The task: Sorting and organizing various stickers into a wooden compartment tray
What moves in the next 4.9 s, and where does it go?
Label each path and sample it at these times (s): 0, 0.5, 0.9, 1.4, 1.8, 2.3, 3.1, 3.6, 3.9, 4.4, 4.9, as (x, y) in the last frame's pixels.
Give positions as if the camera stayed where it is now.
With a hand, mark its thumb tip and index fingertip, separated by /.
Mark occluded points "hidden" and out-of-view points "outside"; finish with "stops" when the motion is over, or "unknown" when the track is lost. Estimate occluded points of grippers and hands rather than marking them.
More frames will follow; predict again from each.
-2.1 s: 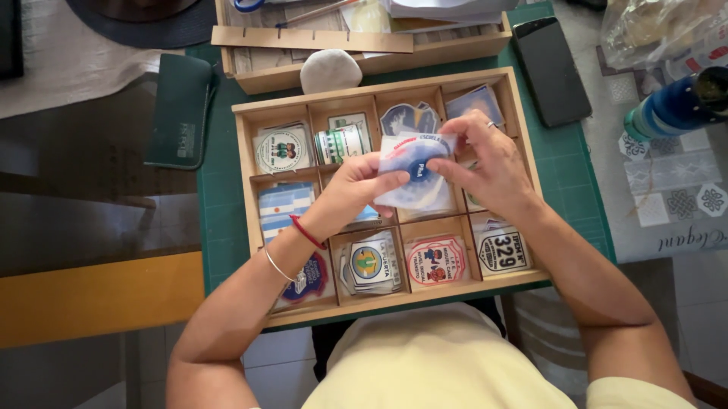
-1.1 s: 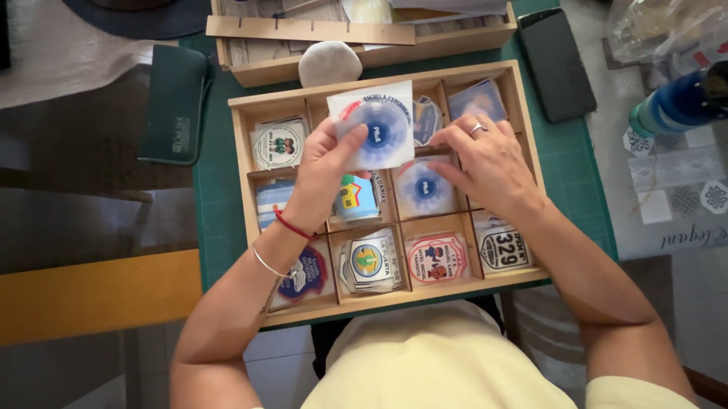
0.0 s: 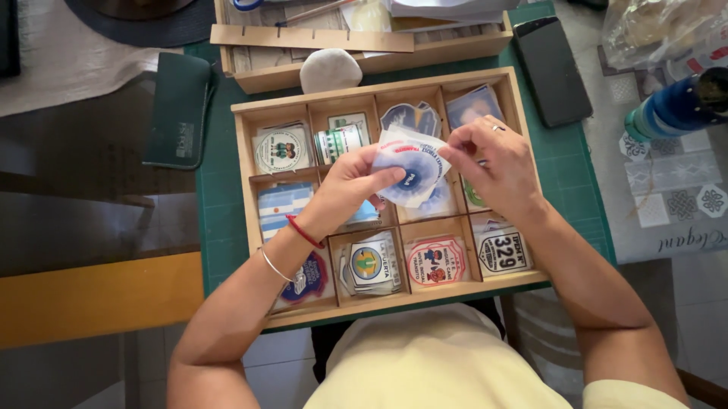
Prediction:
stack of blue-circle PILA stickers: (409, 170) (401, 172) (378, 152) (379, 153) (347, 131) (350, 130) (363, 136) (377, 141) (380, 144) (400, 162) (369, 147)
translucent blue-circle PILA sticker: hidden (434, 138) (435, 130) (435, 130) (434, 133) (422, 186) (421, 191) (420, 192) (423, 192) (426, 200) (426, 200)
left hand: (405, 174)/(407, 158) (402, 168)/(405, 153) (372, 145)/(372, 134) (372, 145)/(375, 131) (338, 122)/(337, 112) (341, 124)/(338, 109) (352, 129)/(351, 114) (370, 139)/(370, 123) (376, 143)/(375, 129) (396, 161)/(395, 153) (376, 141)/(376, 140)
right hand: (443, 150)/(451, 150) (466, 125)/(457, 124) (481, 116)/(477, 113) (464, 123)/(469, 114) (463, 122)/(468, 111) (441, 164)/(439, 154) (424, 202)/(436, 179) (429, 205)/(439, 178) (423, 191)/(433, 171) (434, 160)/(441, 145) (453, 135)/(454, 130)

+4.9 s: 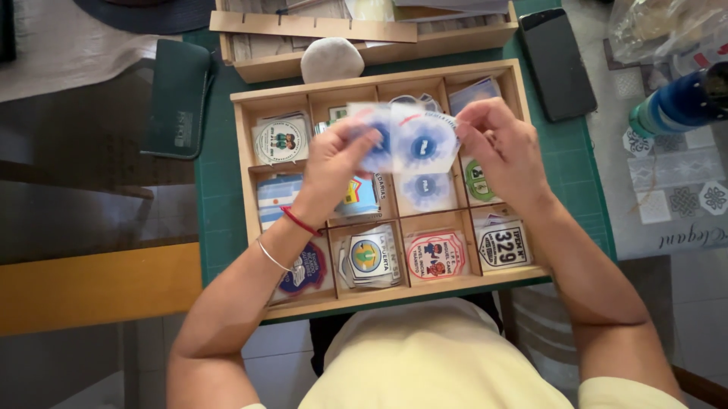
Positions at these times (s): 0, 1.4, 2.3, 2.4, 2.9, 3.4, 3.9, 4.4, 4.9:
stack of blue-circle PILA stickers: (371, 137) (418, 161) (421, 184) stops
left hand: (378, 132)/(378, 131) (391, 147)/(399, 122) (342, 112)/(346, 92) (341, 111)/(346, 92) (344, 115)/(349, 104) (351, 119)/(357, 116) (352, 120)/(360, 102) (355, 120)/(362, 103) (359, 119)/(365, 99)
right hand: (456, 127)/(457, 122) (445, 150)/(440, 132) (428, 163)/(429, 159) (423, 170)/(426, 162) (391, 259)/(371, 240) (360, 249)/(378, 240) (360, 262)/(382, 243) (359, 269)/(375, 244) (368, 275)/(365, 241)

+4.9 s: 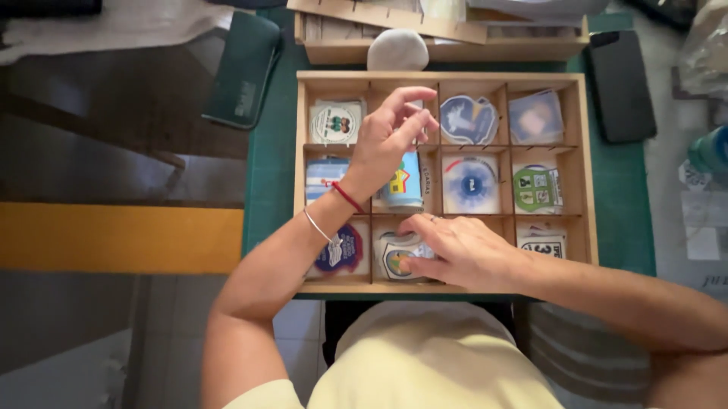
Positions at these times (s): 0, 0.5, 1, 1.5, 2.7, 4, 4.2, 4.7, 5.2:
stack of La Puerta emblem stickers: (400, 257) (401, 263) (394, 264) (395, 268) (418, 225) (437, 167) (408, 217) (374, 257) (308, 259)
left hand: (424, 114)/(433, 96) (425, 118)/(436, 100) (425, 119)/(438, 100) (427, 121)/(438, 103) (423, 107)/(433, 91) (446, 178)/(463, 166) (414, 220)/(424, 193) (384, 250)/(387, 225) (315, 247)/(316, 224)
right hand: (407, 267)/(406, 235) (397, 268)/(405, 254) (391, 288)/(402, 262) (400, 300)/(411, 268) (434, 227)/(422, 216) (452, 166)/(453, 177) (431, 195)/(420, 214) (426, 211)/(431, 224) (430, 198)/(422, 195)

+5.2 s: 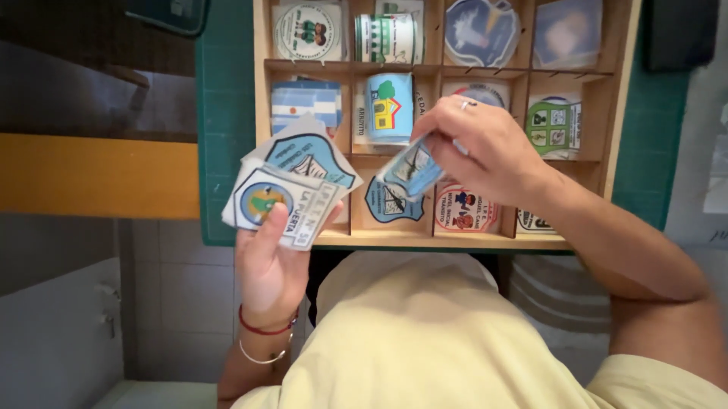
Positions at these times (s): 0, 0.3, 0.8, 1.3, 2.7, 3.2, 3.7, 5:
stack of La Puerta emblem stickers: (276, 207) (298, 203) (306, 200) (345, 206) (324, 185) (367, 205) (370, 204) (346, 192)
light blue shield sticker: (412, 169) (391, 198) (387, 200) (405, 207) hidden hidden hidden hidden
light blue shield sticker: (309, 162) (328, 161) (330, 158) (383, 168) (389, 200) (411, 218) stops
left hand: (280, 196)/(280, 166) (302, 195)/(304, 163) (308, 197)/(316, 168) (352, 210)/(350, 176) (326, 182)/(332, 136) (377, 209)/(388, 158) (378, 208)/(397, 164) (347, 197)/(354, 158)
right hand: (426, 134)/(415, 131) (399, 181)/(390, 174) (399, 198)/(399, 200) (414, 177)/(413, 164) (397, 205)/(413, 194) (409, 195)/(393, 186) (409, 193)/(414, 191) (452, 128)/(437, 136)

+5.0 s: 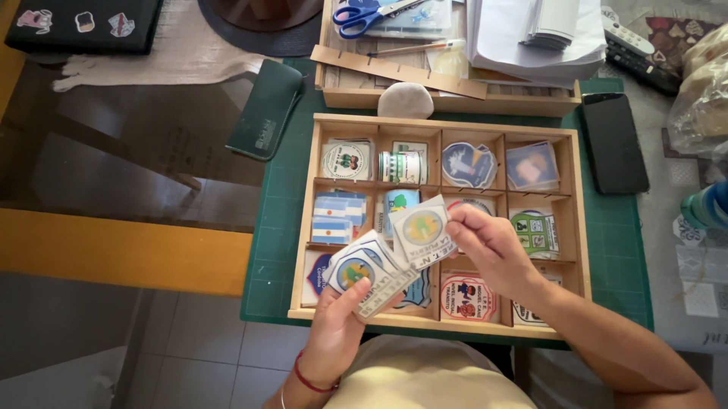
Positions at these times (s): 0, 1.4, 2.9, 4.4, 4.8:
stack of La Puerta emblem stickers: (366, 275) (345, 267) (338, 265) (323, 285) (333, 277)
La Puerta emblem sticker: (422, 232) (396, 283) (406, 289) (406, 289) hidden
pale translucent emblem sticker: hidden hidden (419, 228) (396, 279) (397, 284)
left hand: (367, 279)/(373, 250) (346, 271)/(352, 246) (341, 272)/(342, 244) (328, 283)/(325, 266) (333, 285)/(334, 253)
right hand: (448, 229)/(438, 235) (401, 297)/(416, 293) (448, 228)/(440, 230) (416, 269)/(413, 263) (417, 284)/(392, 273)

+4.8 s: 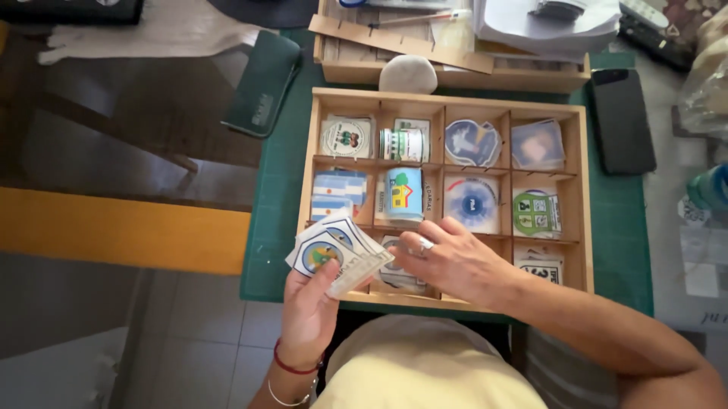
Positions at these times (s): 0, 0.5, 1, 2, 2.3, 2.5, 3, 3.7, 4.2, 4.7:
stack of La Puerta emblem stickers: (333, 254) (351, 257) (370, 257) (375, 258) (375, 259) (375, 261) (361, 257) (331, 252) (338, 250) (343, 252)
pale translucent emblem sticker: (399, 261) (408, 273) (408, 273) hidden hidden hidden hidden hidden hidden hidden
La Puerta emblem sticker: hidden hidden hidden (409, 240) (411, 242) (410, 242) (417, 216) (395, 261) stops
left hand: (334, 262)/(334, 230) (357, 267)/(361, 244) (374, 276)/(380, 244) (374, 272)/(381, 245) (374, 273)/(383, 248) (376, 273)/(386, 249) (363, 268)/(368, 239) (329, 260)/(331, 232) (339, 262)/(343, 233) (342, 263)/(346, 234)
right hand: (418, 262)/(393, 251) (409, 253)/(396, 237) (417, 258)/(408, 253) (427, 247)/(427, 254) (428, 240)/(412, 247) (429, 251)/(414, 246) (441, 224)/(432, 221) (409, 252)/(397, 237) (421, 256)/(401, 241) (422, 254)/(410, 247)

